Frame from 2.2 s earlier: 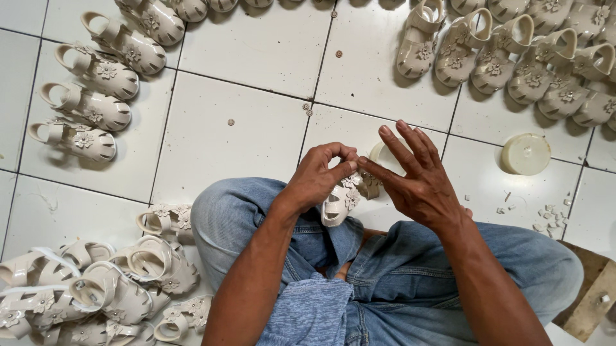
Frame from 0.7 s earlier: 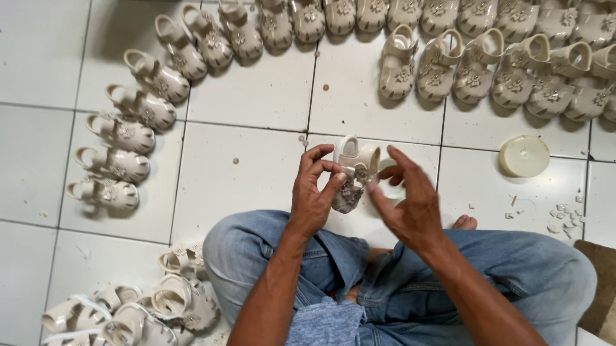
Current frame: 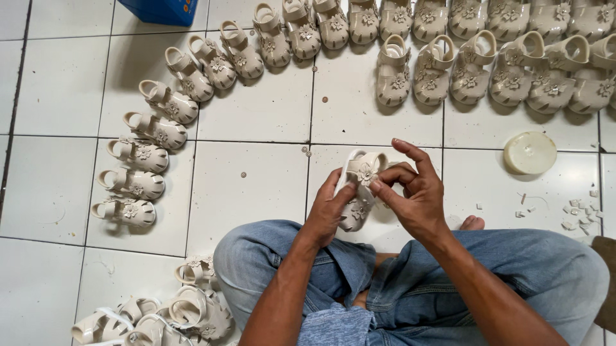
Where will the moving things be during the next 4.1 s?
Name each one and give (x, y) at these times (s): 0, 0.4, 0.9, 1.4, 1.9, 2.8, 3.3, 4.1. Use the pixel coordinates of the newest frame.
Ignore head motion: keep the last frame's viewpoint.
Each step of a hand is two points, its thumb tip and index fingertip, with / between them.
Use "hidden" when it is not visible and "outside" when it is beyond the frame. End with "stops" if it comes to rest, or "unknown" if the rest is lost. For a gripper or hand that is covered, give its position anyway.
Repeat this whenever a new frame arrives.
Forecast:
beige child's sandal with flower decorations: (359, 189) (358, 204) (361, 177) (319, 157) (318, 154) (317, 156) (325, 159) (329, 162)
translucent plastic glue jar: (395, 183) (395, 183) (388, 173) (381, 164) (379, 154) stops
left hand: (354, 183)/(357, 168) (331, 174)/(370, 171) (368, 209)/(335, 148) (292, 147)/(319, 145) (300, 147)/(312, 148) (303, 148)/(310, 150) (318, 155)/(311, 151) (324, 158)/(320, 155)
right hand: (373, 188)/(393, 146) (385, 174)/(390, 144) (388, 171)/(392, 153) (374, 189)/(392, 138) (362, 183)/(373, 154) (370, 202)/(356, 182) (362, 195)/(349, 175) (360, 193)/(354, 179)

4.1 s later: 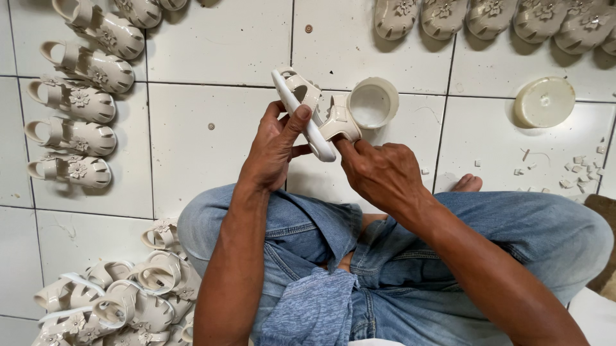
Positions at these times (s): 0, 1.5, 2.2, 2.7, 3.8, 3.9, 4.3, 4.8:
beige child's sandal with flower decorations: (313, 113) (305, 108) (311, 113) (313, 113) (323, 125) (324, 136) (333, 169) (344, 155)
left hand: (305, 111)/(301, 103) (292, 104)/(292, 99) (305, 112)/(299, 101) (308, 112)/(300, 100) (296, 116)/(308, 104) (274, 107)/(313, 115) (333, 151)/(334, 131) (335, 133)/(326, 116)
right hand: (349, 152)/(342, 135) (366, 162)/(370, 148) (349, 151)/(343, 138) (350, 153)/(345, 141) (353, 122)/(384, 65) (360, 125)/(384, 70) (350, 142)/(352, 108) (361, 131)/(369, 93)

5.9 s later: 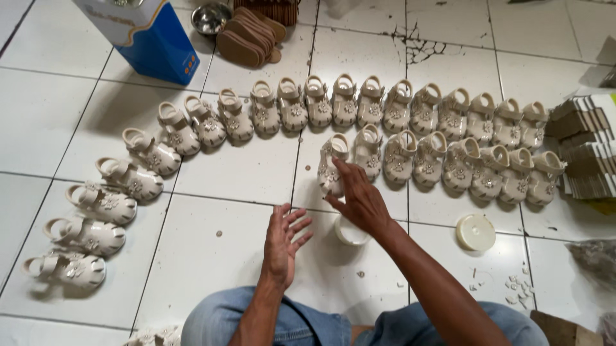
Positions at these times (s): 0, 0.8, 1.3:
beige child's sandal with flower decorations: (333, 166) (339, 150) (342, 147)
left hand: (274, 213)/(289, 205) (286, 208)/(305, 207) (286, 208)/(303, 207)
right hand: (324, 198)/(333, 152) (337, 175)/(333, 139) (334, 176)/(336, 137)

